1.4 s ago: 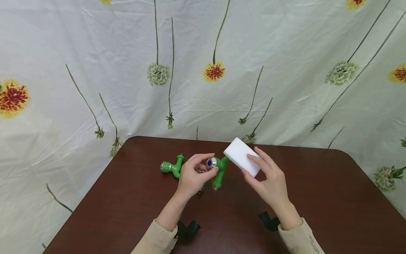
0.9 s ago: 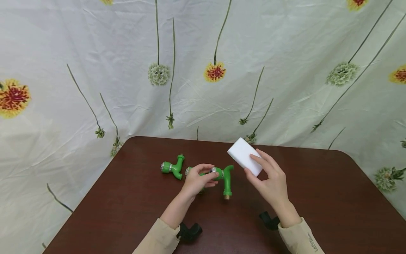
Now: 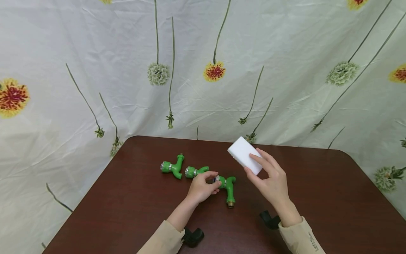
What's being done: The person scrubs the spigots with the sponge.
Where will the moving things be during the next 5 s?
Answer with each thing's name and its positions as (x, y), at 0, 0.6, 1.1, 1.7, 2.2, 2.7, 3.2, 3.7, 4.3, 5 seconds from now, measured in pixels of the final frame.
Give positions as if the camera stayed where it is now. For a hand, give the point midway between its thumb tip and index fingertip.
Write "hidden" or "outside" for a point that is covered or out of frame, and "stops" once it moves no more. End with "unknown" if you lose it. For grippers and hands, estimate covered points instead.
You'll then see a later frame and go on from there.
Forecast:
white sponge: (246, 155) (246, 155) (247, 155) (244, 156) (242, 158) (235, 161) (232, 163) (233, 162) (256, 150) (234, 164)
green spigot with chrome cap: (197, 173) (197, 173) (197, 173) (201, 175) (209, 164) (224, 167) (224, 168) (226, 166) (231, 164) (227, 171)
left hand: (212, 177) (200, 167) (186, 165) (185, 170) (191, 162) (207, 165) (210, 166) (209, 164) (208, 164) (212, 167)
right hand: (241, 163) (241, 162) (241, 163) (239, 164) (237, 165) (230, 168) (226, 172) (228, 171) (249, 158) (229, 172)

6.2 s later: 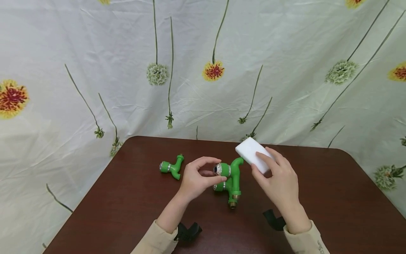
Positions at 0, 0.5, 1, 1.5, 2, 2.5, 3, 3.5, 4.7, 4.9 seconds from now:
white sponge: (254, 155) (237, 162) (245, 159) (244, 162) (251, 157) (248, 158) (246, 158) (248, 157) (246, 156) (252, 151)
green spigot with chrome cap: (232, 173) (222, 169) (223, 159) (219, 156) (219, 155) (220, 153) (218, 157) (221, 159) (219, 157) (219, 156)
left hand: (214, 170) (211, 166) (204, 160) (201, 157) (199, 156) (200, 157) (205, 161) stops
right hand: (247, 160) (233, 169) (242, 165) (241, 167) (246, 163) (244, 164) (242, 165) (242, 163) (241, 163) (244, 159)

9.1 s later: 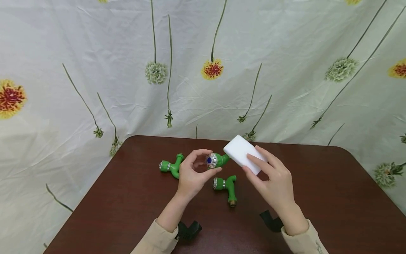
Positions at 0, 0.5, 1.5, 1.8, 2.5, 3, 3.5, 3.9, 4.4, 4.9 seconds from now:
white sponge: (244, 155) (237, 160) (234, 163) (229, 165) (236, 161) (240, 158) stops
green spigot with chrome cap: (217, 160) (215, 164) (211, 168) (206, 170) (215, 166) (215, 169) (214, 171) (215, 169) (217, 165) (217, 166)
left hand: (208, 161) (211, 162) (210, 163) (211, 165) (212, 165) (213, 165) (213, 168) (213, 166) stops
right hand: (237, 164) (234, 167) (229, 171) (226, 173) (233, 170) stops

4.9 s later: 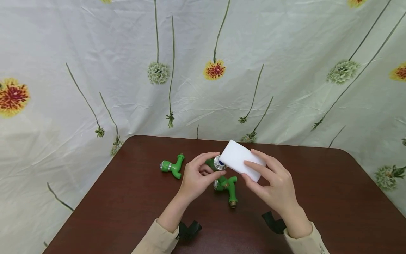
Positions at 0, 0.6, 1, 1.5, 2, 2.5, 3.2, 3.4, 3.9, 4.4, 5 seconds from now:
white sponge: (242, 160) (244, 159) (242, 160) (241, 161) (243, 159) (248, 154) (240, 157) (250, 151) (243, 155) (241, 159) (233, 167)
green spigot with chrome cap: (218, 166) (219, 167) (219, 168) (218, 165) (218, 162) (218, 159) (218, 163) (220, 163) (223, 168) (225, 170) (226, 161)
right hand: (237, 169) (239, 167) (238, 168) (236, 169) (236, 167) (239, 162) (235, 165) (242, 160) (236, 164) (238, 167) (232, 174)

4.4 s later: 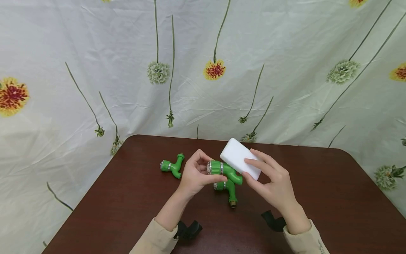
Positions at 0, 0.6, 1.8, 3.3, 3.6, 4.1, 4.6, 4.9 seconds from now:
white sponge: (241, 159) (233, 167) (249, 156) (252, 153) stops
green spigot with chrome cap: (225, 170) (226, 162) (226, 164) (220, 160) (212, 160) (210, 169) (209, 176) (209, 179)
left hand: (211, 170) (211, 171) (208, 169) (202, 165) (195, 165) (193, 172) (193, 178) (194, 181)
right hand: (238, 167) (232, 174) (246, 164) (249, 162) stops

